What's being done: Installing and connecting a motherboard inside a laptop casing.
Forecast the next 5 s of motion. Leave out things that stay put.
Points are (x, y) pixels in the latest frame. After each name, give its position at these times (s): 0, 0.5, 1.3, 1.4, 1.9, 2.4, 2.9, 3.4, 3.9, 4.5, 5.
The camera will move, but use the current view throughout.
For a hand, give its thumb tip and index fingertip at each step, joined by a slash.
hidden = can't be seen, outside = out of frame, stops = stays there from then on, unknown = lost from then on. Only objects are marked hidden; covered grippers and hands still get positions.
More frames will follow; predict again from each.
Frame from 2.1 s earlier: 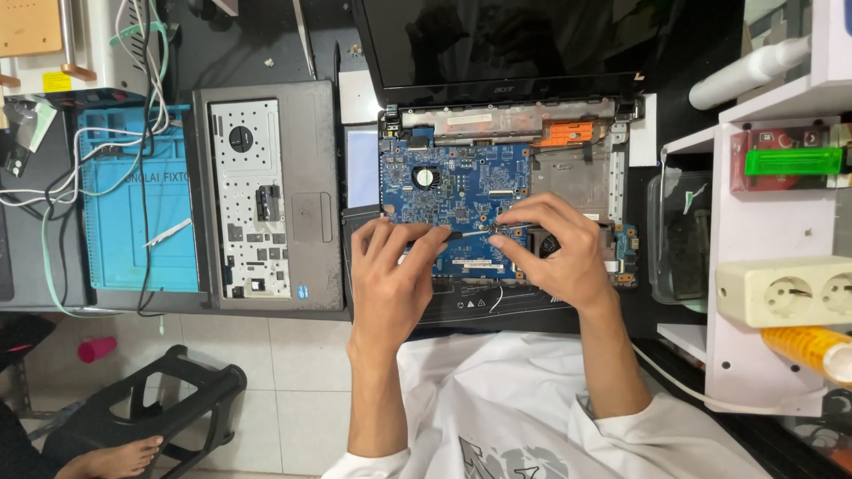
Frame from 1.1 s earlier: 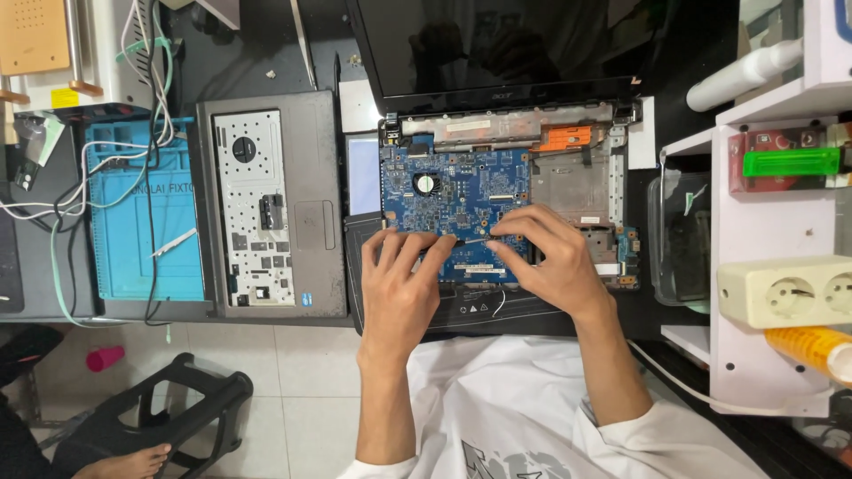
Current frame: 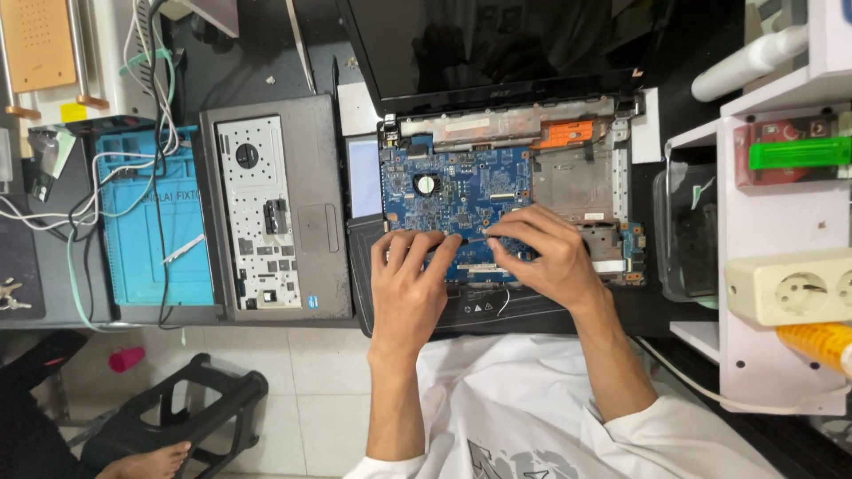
black-handled precision screwdriver: (465, 241) (465, 243) (448, 250) (446, 252) (450, 247) (472, 245) (481, 240) (487, 240) (495, 235) (504, 238) (510, 236)
left hand: (434, 263)/(454, 234) (434, 264)/(455, 235) (430, 258)/(431, 244) (431, 258)/(433, 245) (436, 254)/(437, 243) (457, 252)/(456, 238) (466, 249)/(467, 232) (469, 251)/(475, 234) (472, 247)/(482, 230) (470, 253)/(489, 236) (489, 249)/(485, 231)
right hand: (492, 242)/(494, 230) (500, 239)/(501, 231) (534, 225)/(540, 218) (533, 226)/(538, 218) (537, 226)/(537, 221) (531, 238)/(535, 231) (518, 246)/(526, 227) (523, 239)/(527, 229) (526, 234)/(532, 224) (536, 236)/(543, 216) (541, 239)/(555, 228)

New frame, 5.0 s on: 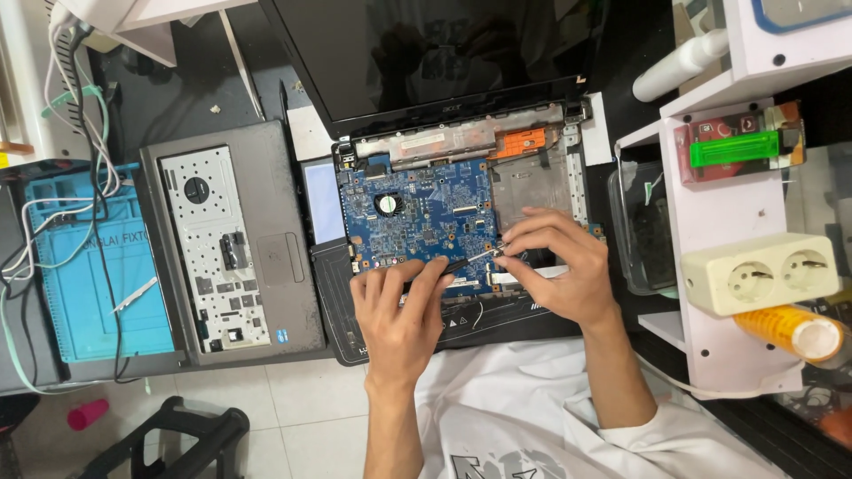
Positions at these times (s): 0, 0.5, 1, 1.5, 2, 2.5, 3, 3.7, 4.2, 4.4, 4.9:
black-handled precision screwdriver: (467, 261) (478, 256) (488, 247) (488, 243) (482, 245) (469, 247) (460, 257) (458, 262) stops
left hand: (449, 275)/(442, 259) (460, 270)/(451, 255) (471, 264)/(464, 247) (468, 258)/(464, 242) (465, 260)/(459, 245) (450, 261)/(444, 249) (442, 269)/(432, 255) (438, 273)/(430, 261) (425, 276)/(433, 268) (430, 274)/(427, 262) (435, 272)/(426, 256)
right hand: (499, 259)/(509, 248) (506, 255)/(507, 247) (513, 238)/(514, 235) (508, 233)/(513, 230) (510, 239)/(514, 229) (504, 243)/(512, 221) (495, 256)/(506, 240) (492, 260)/(500, 238) (495, 252)/(503, 234) (494, 250)/(497, 233) (488, 250)/(485, 237)

